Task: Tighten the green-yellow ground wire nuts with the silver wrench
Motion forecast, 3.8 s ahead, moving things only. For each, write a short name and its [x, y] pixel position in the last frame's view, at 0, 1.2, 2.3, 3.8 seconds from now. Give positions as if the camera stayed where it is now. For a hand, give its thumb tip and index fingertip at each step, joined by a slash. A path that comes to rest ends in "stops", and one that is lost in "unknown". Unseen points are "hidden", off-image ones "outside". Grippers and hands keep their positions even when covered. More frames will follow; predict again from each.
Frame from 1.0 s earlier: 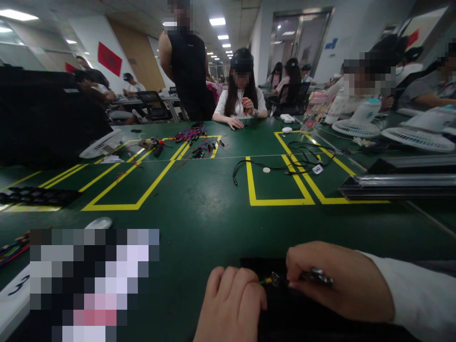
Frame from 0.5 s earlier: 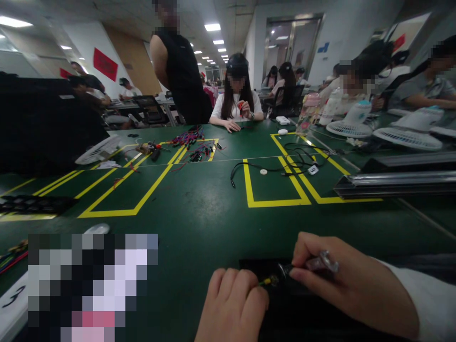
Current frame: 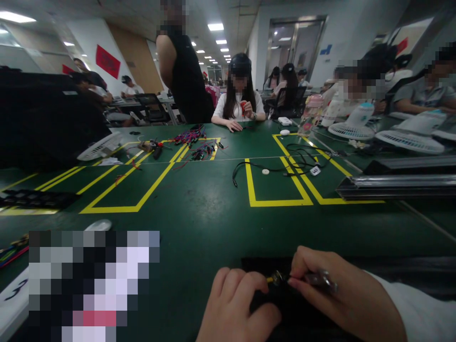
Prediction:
silver wrench: [311, 279] [307, 263] [311, 278] [314, 285]
green-yellow ground wire: [269, 280] [270, 280] [256, 281] [255, 278]
left hand: [277, 307]/[274, 315] [266, 305]/[268, 311] [234, 277]/[233, 282] [235, 279]/[240, 283]
right hand: [295, 277]/[298, 287] [295, 271]/[299, 275] [298, 281]/[302, 286] [288, 279]/[295, 280]

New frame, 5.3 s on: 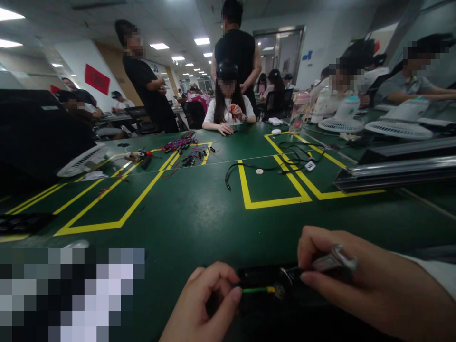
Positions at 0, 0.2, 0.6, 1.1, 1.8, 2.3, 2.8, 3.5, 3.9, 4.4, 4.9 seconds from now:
silver wrench: [321, 266] [325, 285] [321, 285] [317, 283] [325, 280] [321, 285] [311, 279] [334, 292] [320, 292] [320, 296] [315, 287]
right hand: [307, 274]/[311, 280] [308, 291]/[311, 298] [307, 289]/[312, 299] [307, 291]/[304, 298] [310, 283]/[315, 290] [306, 290]/[311, 300] [306, 291]/[300, 298] [316, 295]/[320, 298] [290, 288]/[300, 290] [304, 295]/[312, 306] [310, 296]/[305, 299]

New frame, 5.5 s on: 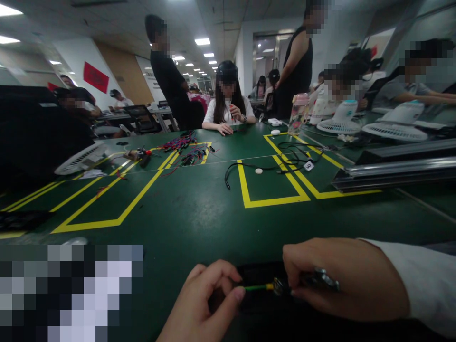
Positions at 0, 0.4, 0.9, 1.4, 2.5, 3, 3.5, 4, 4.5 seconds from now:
silver wrench: [311, 279] [325, 278] [323, 296] [318, 284] [327, 286] [322, 291] [321, 291] [325, 258] [320, 287]
right hand: [304, 292]/[299, 293] [303, 279]/[310, 285] [303, 301]/[314, 307] [302, 291]/[306, 296] [308, 288]/[314, 295] [303, 289]/[309, 297] [304, 288]/[305, 298] [298, 263]/[303, 270] [297, 290]/[306, 294]

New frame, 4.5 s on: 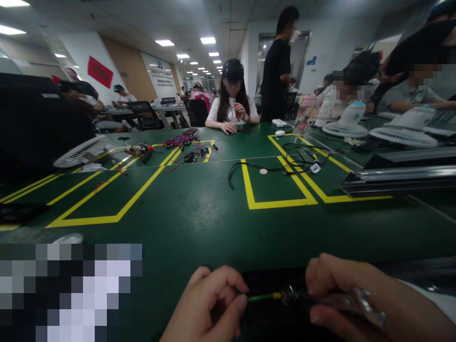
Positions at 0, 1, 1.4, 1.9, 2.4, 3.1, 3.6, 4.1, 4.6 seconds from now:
silver wrench: [336, 300] [336, 299] [342, 265] hidden hidden [339, 302] [341, 300] [338, 306] [341, 309]
right hand: [309, 303]/[321, 308] [318, 304]/[316, 312] [318, 275]/[326, 282] unknown

